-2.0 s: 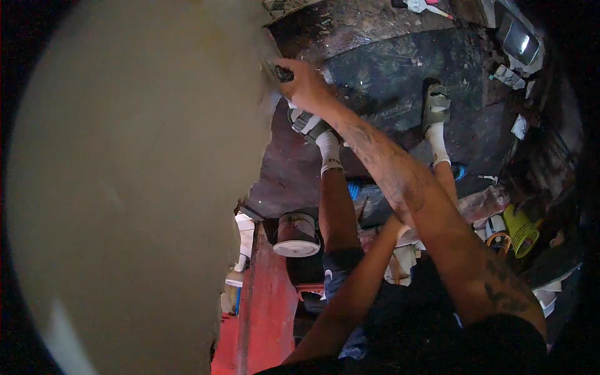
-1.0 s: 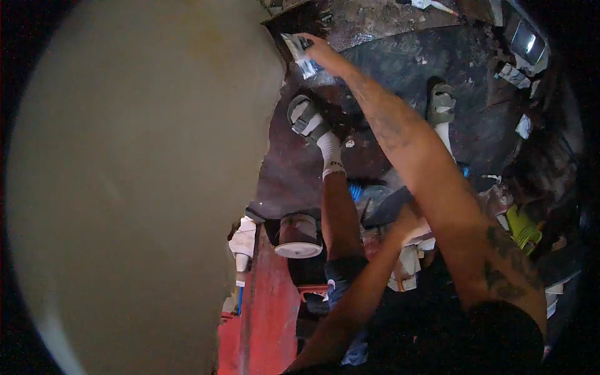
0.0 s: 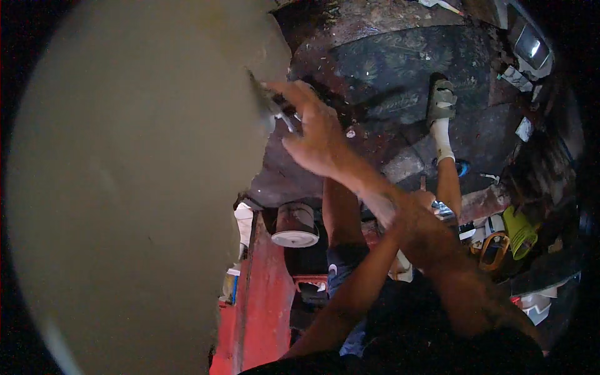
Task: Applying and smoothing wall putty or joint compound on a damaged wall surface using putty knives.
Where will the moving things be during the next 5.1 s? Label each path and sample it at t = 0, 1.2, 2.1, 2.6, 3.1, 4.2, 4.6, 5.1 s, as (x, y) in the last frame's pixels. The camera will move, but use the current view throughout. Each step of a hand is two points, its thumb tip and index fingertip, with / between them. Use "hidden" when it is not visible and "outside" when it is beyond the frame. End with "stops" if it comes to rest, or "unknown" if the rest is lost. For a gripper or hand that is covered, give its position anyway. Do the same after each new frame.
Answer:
wide metal putty knife: (268, 105) hidden hidden (528, 298) (352, 42) (286, 55) (261, 112) (311, 60)
wide metal putty knife: (442, 210) hidden hidden (538, 171) (460, 212) (459, 196) (459, 190) hidden

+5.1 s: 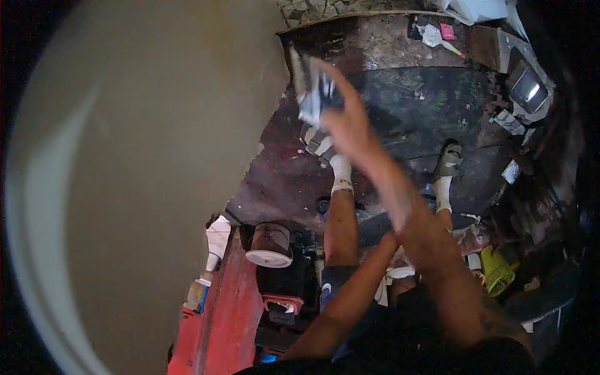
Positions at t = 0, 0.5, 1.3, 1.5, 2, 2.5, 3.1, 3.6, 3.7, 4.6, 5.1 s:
wide metal putty knife: (311, 87) (296, 60) (264, 129) (214, 234) (332, 82) (272, 103) (399, 147) hidden hidden hidden hidden
wide metal putty knife: hidden hidden (442, 225) (435, 225) (437, 226) (439, 227) (455, 228) (482, 230) (526, 272) hidden hidden
left hand: (436, 225)/(430, 220) (425, 242)/(420, 237) (439, 224)/(431, 215) (437, 222)/(429, 216) (433, 224)/(426, 220) (434, 228)/(426, 225) (427, 216)/(419, 217) (481, 225)/(479, 211) (522, 275)/(524, 252) unknown
right hand: (318, 112)/(314, 71) (294, 66)/(295, 50) (279, 159)/(269, 113) (258, 251)/(221, 197) (339, 92)/(329, 63) (281, 123)/(281, 85) (405, 190)/(398, 142) unknown

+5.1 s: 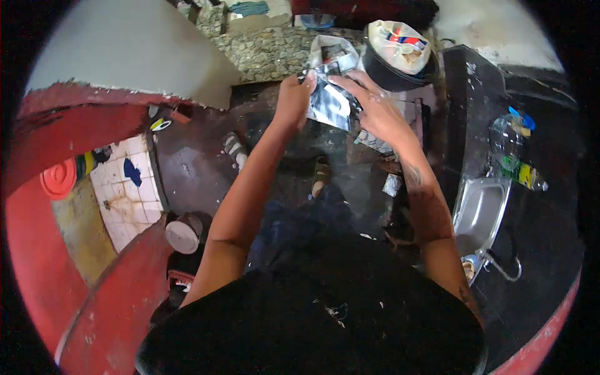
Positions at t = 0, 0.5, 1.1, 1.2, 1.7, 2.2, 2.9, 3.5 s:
wide metal putty knife: (349, 101) (328, 132) (268, 113) (266, 112) (245, 97) (236, 94) (223, 92) (196, 88)
wide metal putty knife: (328, 98) (311, 120) (286, 200) (290, 201) (293, 192) hidden hidden (298, 189)
left hand: (313, 76)/(317, 85) (304, 114)/(298, 116) (286, 193)/(283, 195) (295, 193)/(292, 196) (296, 184)/(297, 187) (292, 199)/(296, 199) (294, 181)/(296, 182) (297, 183)/(295, 189)
right hand: (366, 106)/(338, 80) (350, 146)/(332, 128) (274, 115)/(272, 111) (272, 113)/(271, 109) (249, 96)/(250, 95) (234, 97)/(235, 92) (223, 97)/(226, 88) (201, 101)/(204, 85)

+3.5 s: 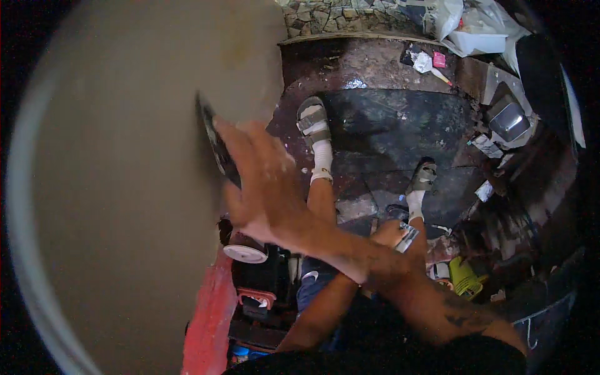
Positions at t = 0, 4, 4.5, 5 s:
wide metal putty knife: (216, 141) (261, 112) (291, 80) (245, 146)
right hand: (244, 178)/(236, 124) (283, 137)/(273, 103) (302, 84)/(296, 66) (276, 169)/(262, 131)

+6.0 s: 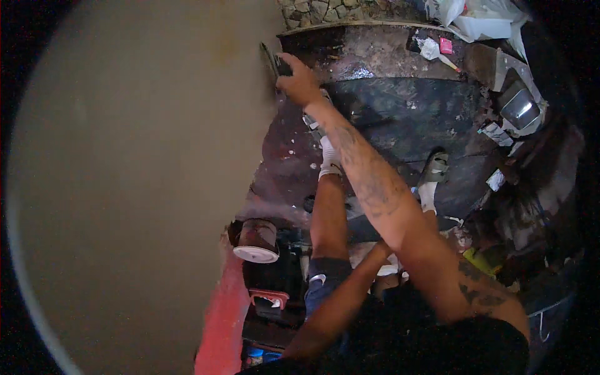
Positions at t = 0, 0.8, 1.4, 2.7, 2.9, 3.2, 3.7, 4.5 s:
wide metal putty knife: (274, 66) (568, 276) (552, 312) (548, 246) (526, 245) (492, 241) (291, 69) (217, 201)
wide metal putty knife: hidden (478, 213) (562, 273) (536, 238) (520, 194) (446, 159) (396, 217) (412, 217)
left hand: (418, 231)/(410, 234) (469, 210)/(468, 199) (564, 276)/(567, 258) (542, 231)/(543, 213) (522, 193)/(521, 176) (437, 157)/(433, 147) (398, 203)/(398, 190) (414, 206)/(413, 197)
right hand: (281, 79)/(278, 55) (552, 294)/(552, 282) unknown

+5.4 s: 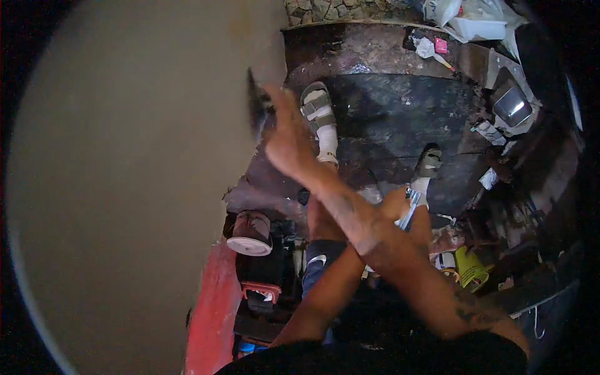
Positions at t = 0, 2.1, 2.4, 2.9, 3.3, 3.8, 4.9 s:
wide metal putty knife: (258, 105) (522, 308) (543, 313) hidden outside outside (458, 217)
wide metal putty knife: (410, 208) (443, 244) (486, 317) outside outside outside (294, 364)
left hand: (409, 201)/(407, 188) (442, 240)/(441, 225) (480, 325)/(485, 309) outside outside outside (296, 372)/(288, 359)
right hand: (271, 130)/(269, 89) (513, 324)/(522, 299) (535, 323)/(545, 311) unknown

